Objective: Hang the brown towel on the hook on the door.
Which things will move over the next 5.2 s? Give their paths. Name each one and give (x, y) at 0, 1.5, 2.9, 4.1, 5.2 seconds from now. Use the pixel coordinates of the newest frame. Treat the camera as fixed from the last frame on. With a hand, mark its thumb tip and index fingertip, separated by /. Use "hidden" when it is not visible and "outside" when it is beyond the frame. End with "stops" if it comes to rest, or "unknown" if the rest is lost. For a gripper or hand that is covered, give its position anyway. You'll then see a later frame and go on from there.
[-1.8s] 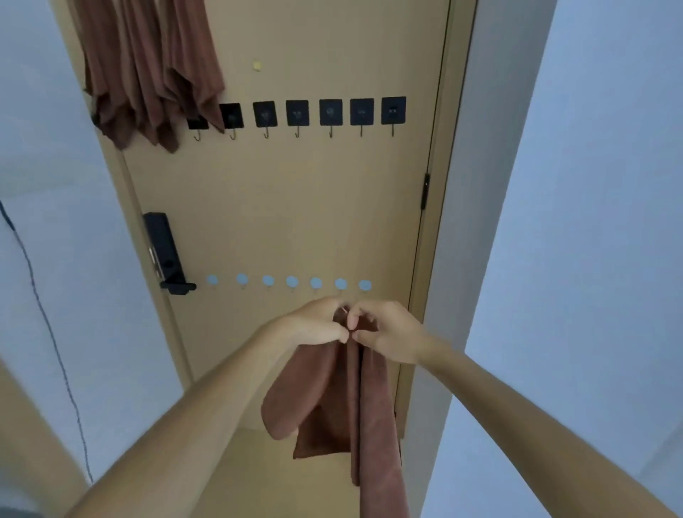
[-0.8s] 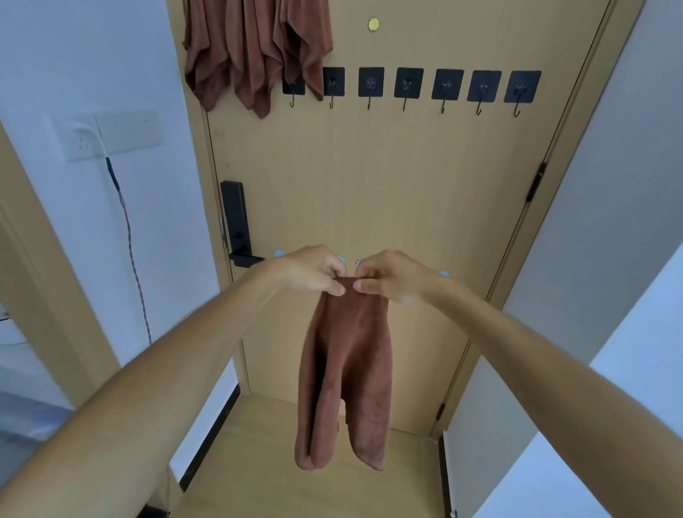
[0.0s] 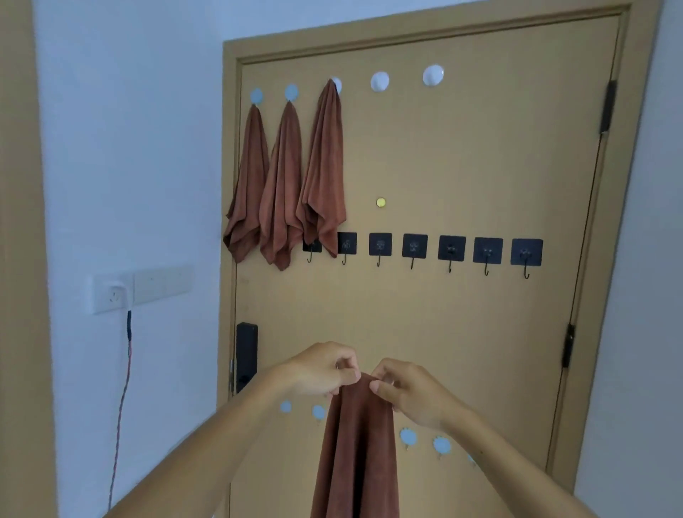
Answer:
brown towel: (359, 454) (385, 183) (368, 168) (365, 242) hidden
left hand: (359, 370)/(356, 379) (363, 91)/(369, 89) (367, 164)/(365, 141) (449, 499)/(458, 461) unknown
right hand: (370, 380)/(371, 387) (394, 105)/(386, 94) (372, 169)/(380, 148) (466, 514)/(502, 503) unknown

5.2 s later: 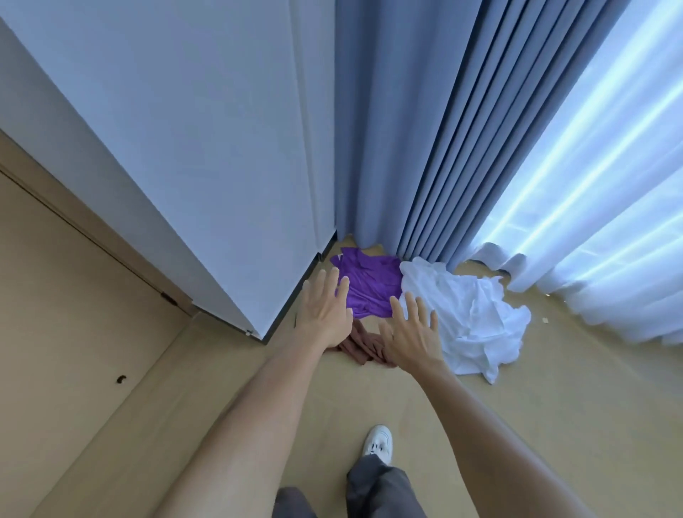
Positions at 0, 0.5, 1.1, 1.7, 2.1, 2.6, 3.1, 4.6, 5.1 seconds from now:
brown towel: (368, 346) (368, 346) (368, 346) (369, 320) (379, 230) (460, 213) (448, 183) outside outside
left hand: (347, 303)/(343, 272) (351, 334)/(348, 315) (338, 346)/(337, 332) (340, 311)/(340, 295) (362, 210)/(354, 193) (444, 143)/(446, 142) (489, 80)/(519, 77) outside unknown
right hand: (382, 325)/(395, 314) (382, 353)/(390, 339) (360, 354)/(364, 346) (372, 295)/(373, 299) (413, 166)/(406, 165) (545, 112)/(537, 110) (515, 108)/(496, 99) outside unknown

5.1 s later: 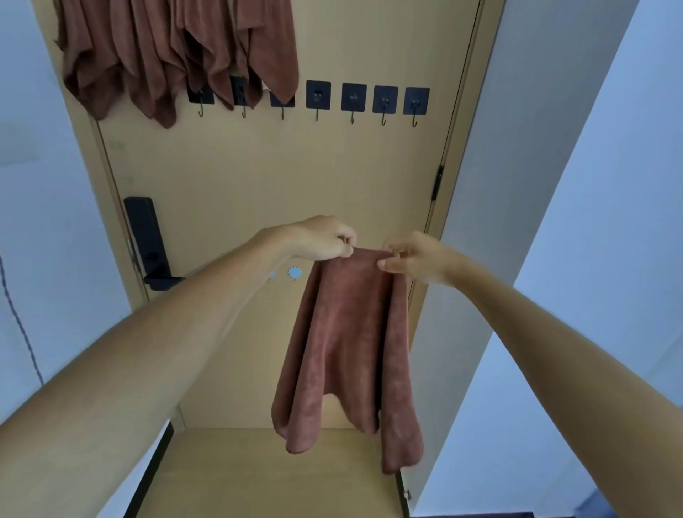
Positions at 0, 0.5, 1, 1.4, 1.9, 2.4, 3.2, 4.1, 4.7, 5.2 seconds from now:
brown towel: (350, 347) (370, 333) (370, 343) (370, 261) (337, 137) (315, 45) outside outside outside outside
left hand: (350, 246)/(348, 256) (353, 239)/(356, 249) (364, 235)/(369, 241) (350, 145)/(354, 155) (313, 29)/(319, 30) outside outside (321, 1)/outside (334, 149)/(342, 131) (473, 337)/(476, 308)
right hand: (378, 262)/(392, 268) (386, 263)/(399, 269) (387, 237)/(387, 246) (382, 160)/(380, 159) (366, 40)/(356, 42) outside outside (327, 5)/outside (356, 162)/(359, 147) (489, 342)/(507, 328)

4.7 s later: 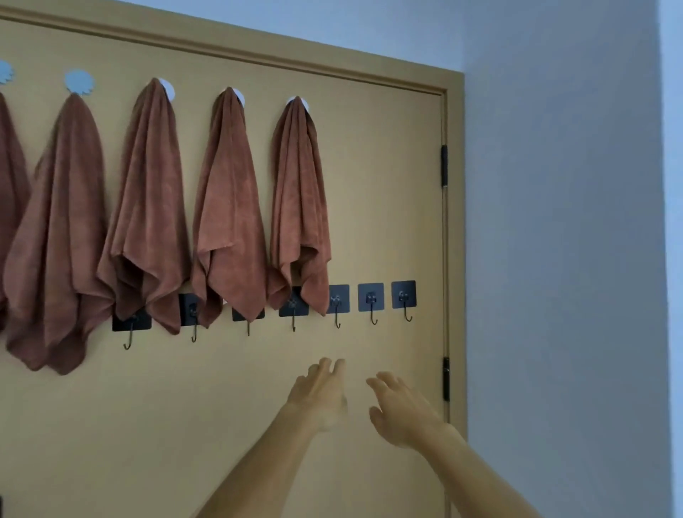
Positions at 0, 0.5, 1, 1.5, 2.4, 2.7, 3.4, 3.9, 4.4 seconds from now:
left hand: (339, 388)/(343, 356) outside unknown
right hand: (373, 402)/(368, 373) outside unknown

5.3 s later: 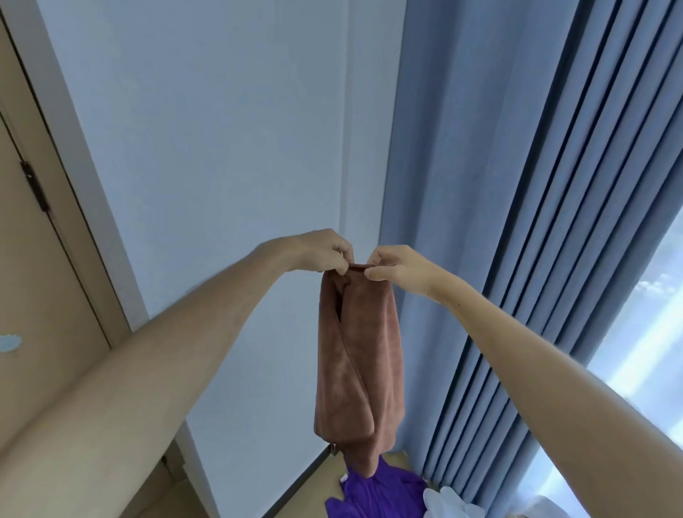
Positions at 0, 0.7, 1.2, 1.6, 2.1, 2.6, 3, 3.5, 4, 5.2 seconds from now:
brown towel: (360, 363) (331, 356) (287, 393) (101, 456) outside hidden hidden outside outside outside
left hand: (343, 270)/(351, 272) (314, 252)/(320, 257) (214, 290)/(238, 289) outside unknown
right hand: (367, 276)/(373, 278) (349, 263)/(348, 271) (261, 271)/(253, 278) (30, 325)/(28, 336) unknown

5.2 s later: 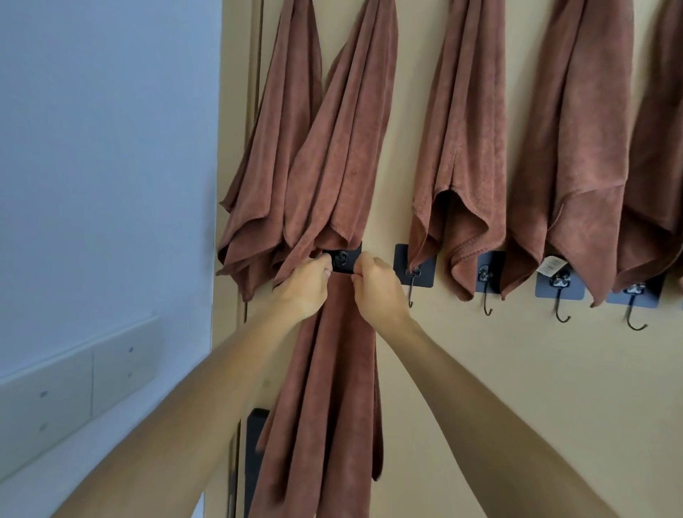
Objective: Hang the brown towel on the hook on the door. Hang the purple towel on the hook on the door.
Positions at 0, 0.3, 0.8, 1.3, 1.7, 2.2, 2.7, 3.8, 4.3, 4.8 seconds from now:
brown towel: (326, 401) (336, 411) (316, 438) (317, 433) (312, 430) (323, 429) (325, 406) hidden hidden hidden
left hand: (323, 267)/(324, 276) (322, 284)/(322, 289) (310, 333)/(316, 328) (309, 332)/(315, 332) (307, 328)/(312, 320) (324, 415)/(315, 374) outside unknown
right hand: (363, 273)/(360, 274) (362, 296)/(354, 297) (354, 371)/(342, 355) (351, 368)/(345, 365) (357, 369)/(357, 362) (321, 430)/(340, 390) outside unknown

